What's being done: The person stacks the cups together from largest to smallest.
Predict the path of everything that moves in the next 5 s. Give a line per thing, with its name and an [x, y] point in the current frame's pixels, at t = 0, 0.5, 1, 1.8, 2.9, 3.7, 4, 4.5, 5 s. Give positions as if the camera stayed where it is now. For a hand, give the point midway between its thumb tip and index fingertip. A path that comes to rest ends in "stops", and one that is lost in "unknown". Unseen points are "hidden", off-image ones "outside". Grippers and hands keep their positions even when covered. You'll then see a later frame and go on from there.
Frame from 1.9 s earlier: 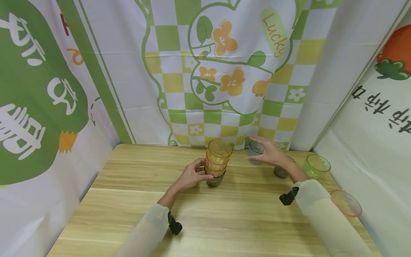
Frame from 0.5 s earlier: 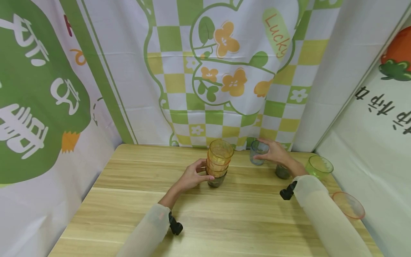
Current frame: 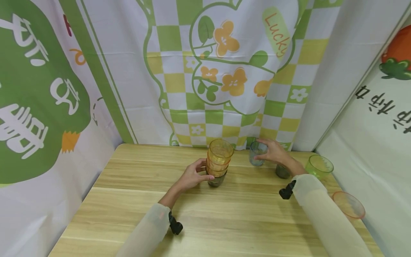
translucent blue cup: [258, 154] [258, 156] [258, 159] [259, 160] [258, 152] [258, 145] [257, 143] [254, 141] [251, 138]
right hand: [258, 148] [257, 150] [259, 152] [259, 152] [259, 146] [261, 142] [261, 140] [260, 138] [257, 135]

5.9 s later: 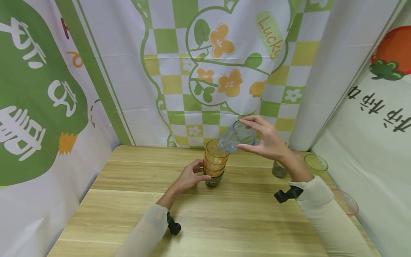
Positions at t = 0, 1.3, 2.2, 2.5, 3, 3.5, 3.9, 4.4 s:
translucent blue cup: [236, 137] [225, 142] [219, 147] stops
right hand: [241, 134] [229, 140] [222, 143] [222, 143] [223, 143] [227, 145] [233, 149] [244, 157]

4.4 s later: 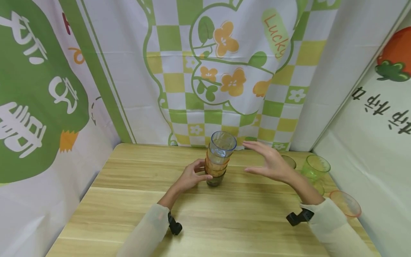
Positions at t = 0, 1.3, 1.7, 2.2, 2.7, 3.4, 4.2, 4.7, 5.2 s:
right hand: [247, 157] [293, 178] [306, 184] [320, 189] [328, 196] [332, 200] [333, 201] [339, 199] [338, 194]

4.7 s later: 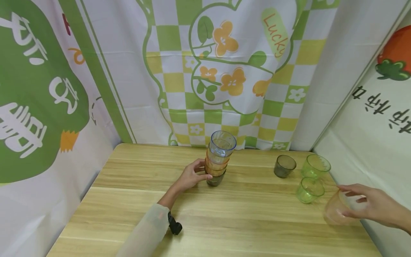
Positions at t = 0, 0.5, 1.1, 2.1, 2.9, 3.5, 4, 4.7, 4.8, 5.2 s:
translucent pink cup: [343, 207] [339, 203] [325, 192] [304, 175] [285, 160] [274, 152] [267, 145] [252, 135] [251, 134] [244, 133]
right hand: [340, 199] [338, 194] [325, 182] [306, 165] [289, 152] [280, 147] [274, 141] [260, 130] [258, 129] [252, 127]

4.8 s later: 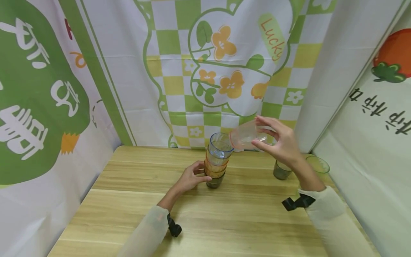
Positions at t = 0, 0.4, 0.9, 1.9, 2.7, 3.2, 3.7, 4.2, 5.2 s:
translucent pink cup: [249, 136] [243, 134] [237, 135] [228, 137] [224, 139] stops
right hand: [256, 130] [250, 129] [243, 130] [231, 134] [226, 137] [228, 136] [235, 139] [246, 142] [266, 151]

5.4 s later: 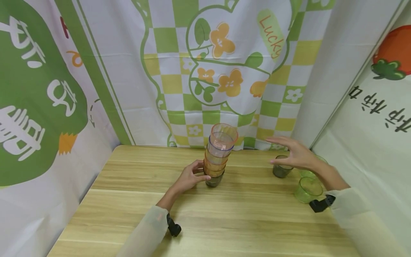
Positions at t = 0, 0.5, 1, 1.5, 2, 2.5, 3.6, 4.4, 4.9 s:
right hand: [269, 151] [281, 154] [292, 157] [300, 159] [304, 161] [305, 163] [307, 163] [313, 159] [314, 154]

